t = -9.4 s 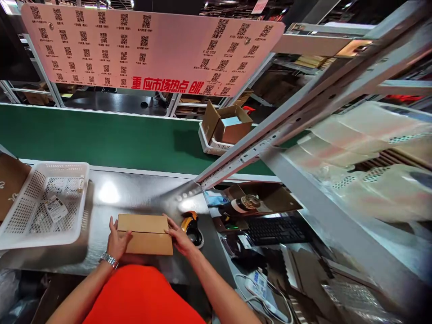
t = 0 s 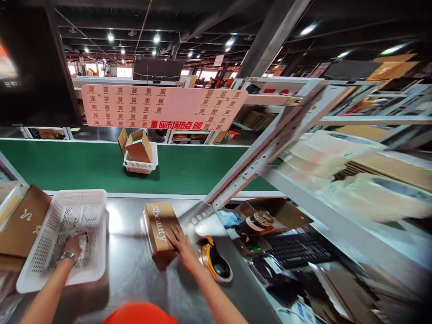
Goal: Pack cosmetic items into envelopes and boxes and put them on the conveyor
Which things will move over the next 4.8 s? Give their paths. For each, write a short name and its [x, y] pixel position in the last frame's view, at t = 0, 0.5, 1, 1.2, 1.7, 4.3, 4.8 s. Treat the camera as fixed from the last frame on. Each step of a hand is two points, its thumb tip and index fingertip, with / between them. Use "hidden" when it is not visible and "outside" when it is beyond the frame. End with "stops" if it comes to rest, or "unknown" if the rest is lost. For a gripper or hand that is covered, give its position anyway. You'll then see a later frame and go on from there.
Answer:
small printed cardboard box: [162, 229] [167, 230] [169, 227] [169, 227] [169, 227] [147, 222] [145, 161]
white shipping label: hidden hidden [147, 238] [150, 241] [150, 241] [144, 221] [145, 156]
white plastic basket: [66, 238] [66, 238] [66, 238] [66, 238] [66, 238] [66, 238] [71, 230]
right hand: [181, 253]/[165, 234] [161, 247]/[157, 241] unknown

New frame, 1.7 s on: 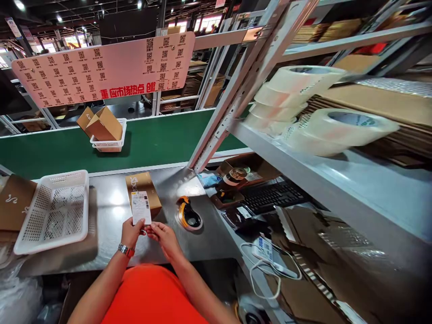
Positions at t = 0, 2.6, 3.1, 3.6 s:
small printed cardboard box: [144, 193] [137, 194] [131, 139] [131, 139]
white shipping label: [140, 208] [136, 193] [131, 134] [131, 134]
white plastic basket: [55, 211] [55, 211] [59, 206] [63, 202]
left hand: [147, 218]/[144, 219] [126, 261]/[122, 260] unknown
right hand: [150, 223]/[148, 225] [144, 213]/[143, 210] [153, 222]/[148, 215] [147, 243]/[145, 238]

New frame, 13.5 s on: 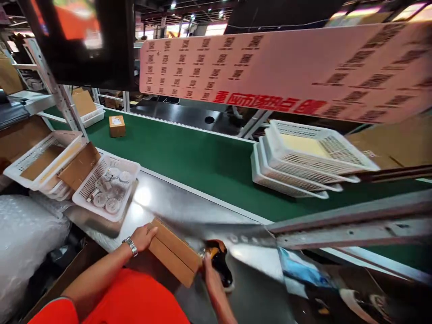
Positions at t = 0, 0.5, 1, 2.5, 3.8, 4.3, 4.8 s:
open brown cardboard box: [175, 251] [192, 237] [189, 237] [188, 232] stops
clear bubble wrap pouch: [118, 200] [118, 200] [121, 192] [93, 208] [75, 234] [82, 225] [90, 229]
stack of white cosmetic jars: [106, 202] [106, 202] [106, 202] hidden hidden [109, 216] [123, 231]

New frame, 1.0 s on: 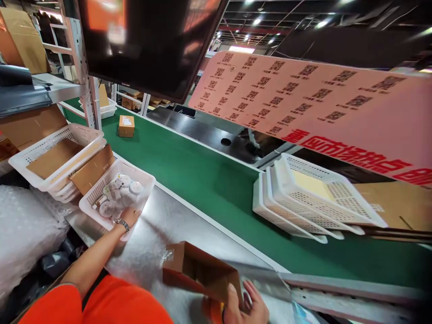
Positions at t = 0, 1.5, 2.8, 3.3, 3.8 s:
clear bubble wrap pouch: [135, 207] [109, 230] [79, 253] [90, 243] [99, 253]
stack of white cosmetic jars: [109, 210] hidden hidden [122, 237] [131, 253]
left hand: [139, 211]/[138, 218] [110, 229]/[108, 223] [83, 243]/[86, 244] [119, 241]/[121, 242] [124, 239]/[129, 237]
right hand: [230, 283]/[238, 279] [108, 232]/[116, 236] unknown

